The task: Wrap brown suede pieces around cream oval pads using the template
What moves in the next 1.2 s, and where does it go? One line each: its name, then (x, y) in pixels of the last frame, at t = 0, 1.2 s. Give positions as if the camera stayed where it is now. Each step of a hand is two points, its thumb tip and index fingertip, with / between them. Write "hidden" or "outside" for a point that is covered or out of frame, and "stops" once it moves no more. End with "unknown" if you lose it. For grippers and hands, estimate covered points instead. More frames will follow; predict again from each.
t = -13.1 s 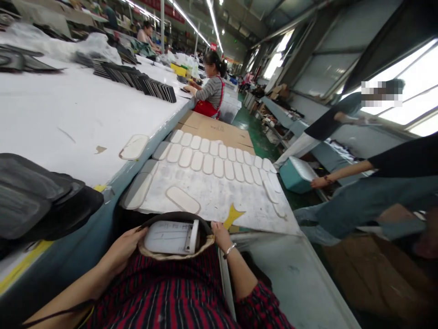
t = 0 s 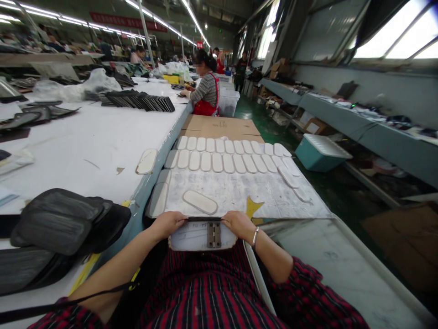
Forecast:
left hand: (186, 221)/(189, 221) (177, 231)/(176, 225)
right hand: (221, 221)/(223, 224) (230, 229)/(230, 231)

